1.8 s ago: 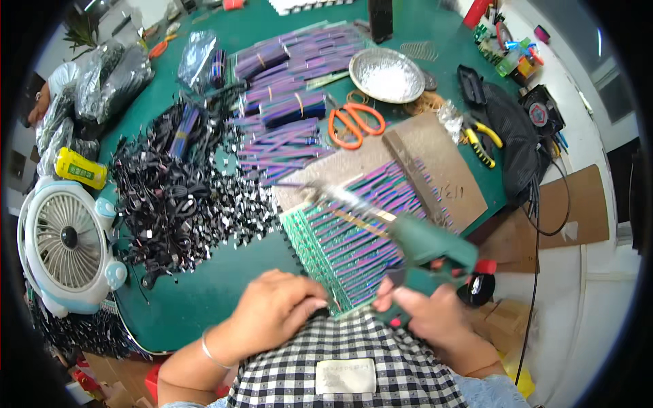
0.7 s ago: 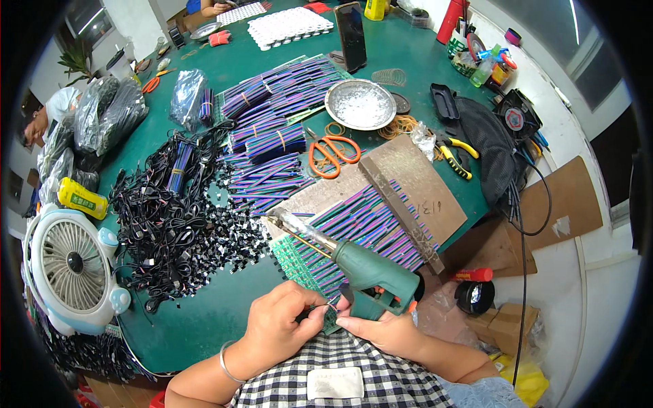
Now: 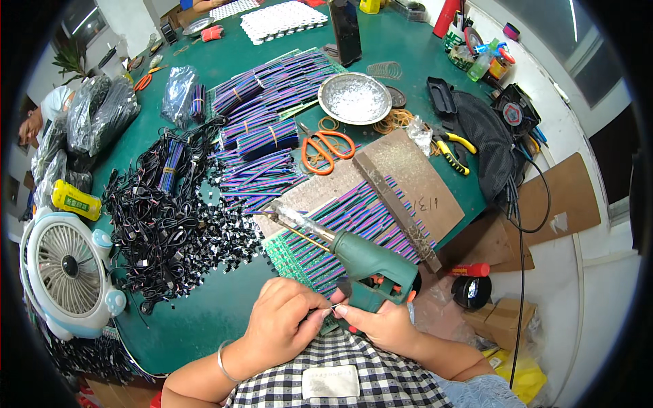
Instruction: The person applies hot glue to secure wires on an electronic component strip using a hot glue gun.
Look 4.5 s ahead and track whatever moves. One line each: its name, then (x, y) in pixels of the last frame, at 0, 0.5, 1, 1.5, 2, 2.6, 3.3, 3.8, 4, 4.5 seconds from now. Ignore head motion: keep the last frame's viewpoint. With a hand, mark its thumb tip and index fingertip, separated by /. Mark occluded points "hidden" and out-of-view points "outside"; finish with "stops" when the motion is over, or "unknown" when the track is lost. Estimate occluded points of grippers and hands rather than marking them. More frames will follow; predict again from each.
green soldering gun: (355, 255) (360, 268) (380, 261) (427, 284) (410, 285) (389, 288) (397, 276) (395, 277) (390, 278) (384, 292)
left hand: (324, 312)/(323, 306) (323, 317)/(320, 311) (322, 319)/(325, 310) (266, 251)/(260, 247) (269, 251)/(264, 246) (270, 249)/(265, 245) (273, 248)/(266, 244) (269, 249)/(267, 244) (265, 252)/(272, 244) (263, 256)/(272, 252)
right hand: (339, 308)/(339, 293) (343, 317)/(342, 294) (352, 305)/(350, 301) (413, 312)/(397, 294) (402, 314)/(399, 284) (382, 312)/(381, 304) (380, 308)/(379, 288) (386, 308)/(391, 275) (386, 310)/(388, 275) (380, 320)/(378, 295)

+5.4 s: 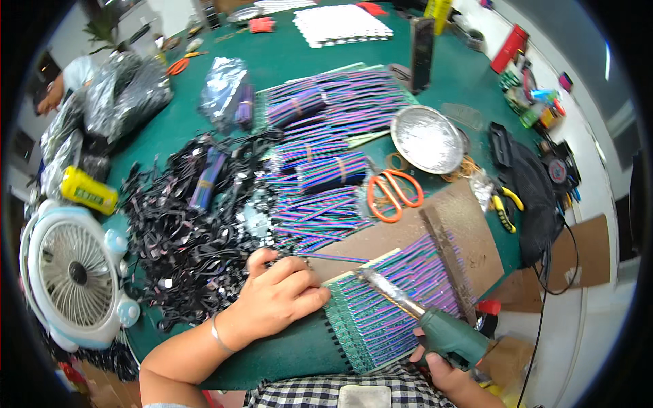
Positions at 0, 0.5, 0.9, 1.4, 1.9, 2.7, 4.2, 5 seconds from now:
green soldering gun: (439, 328) (457, 317) (457, 324) (440, 324) (445, 325) (434, 331) (432, 335) (425, 343)
coiled black USB cable: hidden hidden (208, 223) (139, 191) (319, 290) hidden hidden hidden
left hand: (312, 298)/(323, 296) (220, 249)/(208, 240) (216, 219)/(207, 211) (137, 186)/(132, 178) (326, 311)/(330, 300) (326, 297)/(330, 295) stops
right hand: (423, 361)/(423, 330) (436, 347)/(434, 324) (440, 351)/(439, 323) (427, 354)/(435, 319) (432, 353)/(438, 319) (425, 359)/(433, 323) (422, 362)/(424, 332) (418, 368)/(420, 347)

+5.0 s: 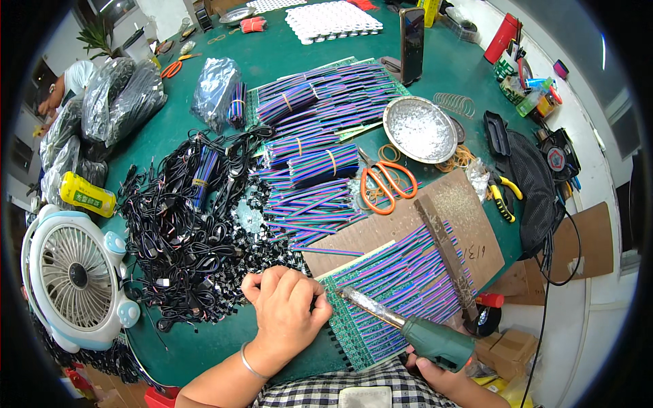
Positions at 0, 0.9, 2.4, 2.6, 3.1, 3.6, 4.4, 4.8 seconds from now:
green soldering gun: (421, 336) (434, 326) (460, 307) (458, 304) (455, 308) (410, 290) (408, 286) (397, 288)
coiled black USB cable: hidden hidden (298, 310) (295, 293) (280, 295) (287, 316) stops
left hand: (319, 295)/(316, 295) (318, 294)/(313, 295) (283, 370)/(293, 360) (316, 327)/(318, 313) (336, 323)/(339, 309) (373, 339)/(371, 331) (363, 336)/(362, 331) (370, 335)/(366, 335)
right hand: (416, 361)/(417, 339) (424, 356)/(427, 322) (449, 339)/(455, 306) (448, 335)/(451, 303) (446, 337)/(442, 305) (381, 347)/(389, 322) (389, 342)/(392, 325) (383, 342)/(388, 329)

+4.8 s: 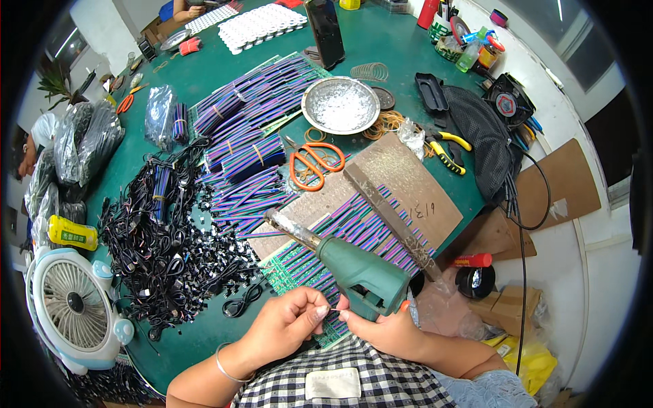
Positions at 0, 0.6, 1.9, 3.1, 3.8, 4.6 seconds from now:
green soldering gun: (343, 259) (342, 257) (418, 290) (405, 301) (405, 298) (393, 308)
coiled black USB cable: (242, 301) (242, 301) (210, 294) (213, 298) stops
left hand: (326, 309)/(325, 311) (325, 311)/(321, 308) (275, 295)/(278, 284) (273, 290)/(278, 281) (275, 288)/(274, 283) (280, 288)/(275, 286)
right hand: (340, 315)/(342, 301) (338, 314)/(338, 299) (405, 327)/(398, 287) (398, 330)/(395, 306) (402, 326)/(395, 295) (392, 336)/(389, 317)

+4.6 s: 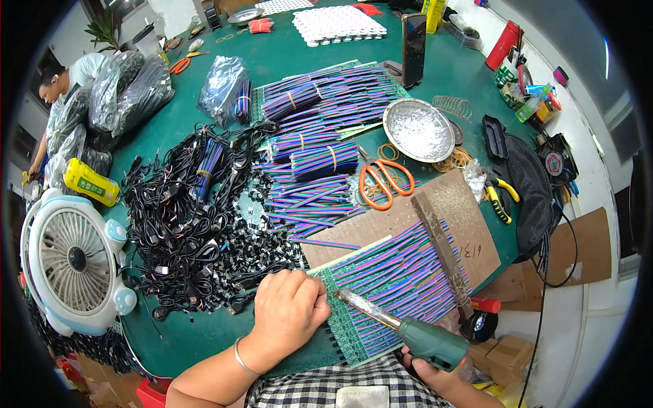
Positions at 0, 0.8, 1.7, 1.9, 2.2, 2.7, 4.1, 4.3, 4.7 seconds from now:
green soldering gun: (418, 337) (457, 313) (424, 299) (389, 292) (378, 293) (391, 301) (432, 343) (425, 343) (418, 344)
coiled black USB cable: (243, 299) (276, 303) stops
coiled black USB cable: hidden hidden (324, 348) (346, 340) (348, 338) (346, 334) hidden hidden hidden
left hand: (318, 297)/(315, 295) (259, 257)/(250, 242) (334, 351)/(338, 343) (349, 348)/(353, 341) (347, 350)/(355, 340) (356, 347)/(355, 340) (312, 311)/(321, 302) (313, 309)/(322, 299) (313, 307)/(322, 296)
right hand: (413, 362)/(411, 344) (439, 344)/(437, 313) (388, 349)/(389, 325) (371, 348)/(371, 322) (365, 344)/(369, 328) (367, 349)/(372, 333) (416, 367)/(415, 343) (415, 368)/(414, 341) (409, 368)/(410, 344)

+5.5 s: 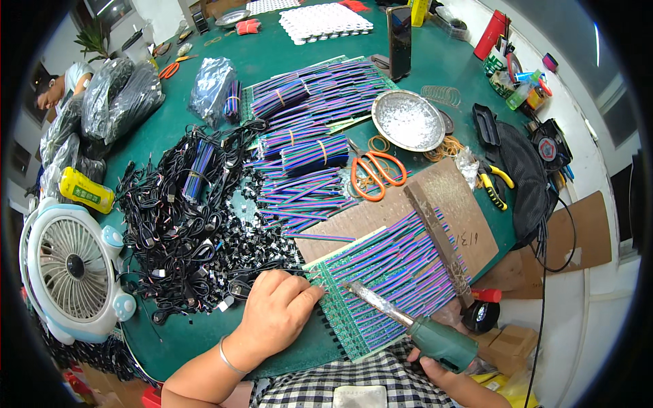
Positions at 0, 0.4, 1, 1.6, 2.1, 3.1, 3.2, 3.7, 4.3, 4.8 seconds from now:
green soldering gun: (428, 336) (420, 339) (447, 328) (458, 312) (456, 311) (435, 336) (433, 338) (371, 274) (376, 291) (446, 339)
coiled black USB cable: hidden hidden hidden (159, 177) (146, 197) (320, 302) (321, 303) (331, 327) (328, 329) (323, 303)
left hand: (311, 301)/(318, 290) (313, 308)/(325, 298) (317, 313)/(328, 295) (161, 179)/(158, 166) (141, 166)/(141, 160) (314, 306)/(320, 300) (314, 305)/(319, 300) (327, 325)/(331, 323) (320, 328)/(328, 322) (319, 309)/(319, 307)
right hand: (414, 363)/(414, 341) (409, 364)/(408, 344) (433, 356)/(427, 329) (446, 339)/(444, 311) (443, 341)/(441, 316) (423, 362)/(425, 334) (424, 366)/(425, 330) (360, 331)/(359, 313) (365, 332)/(374, 305) (424, 362)/(425, 339)

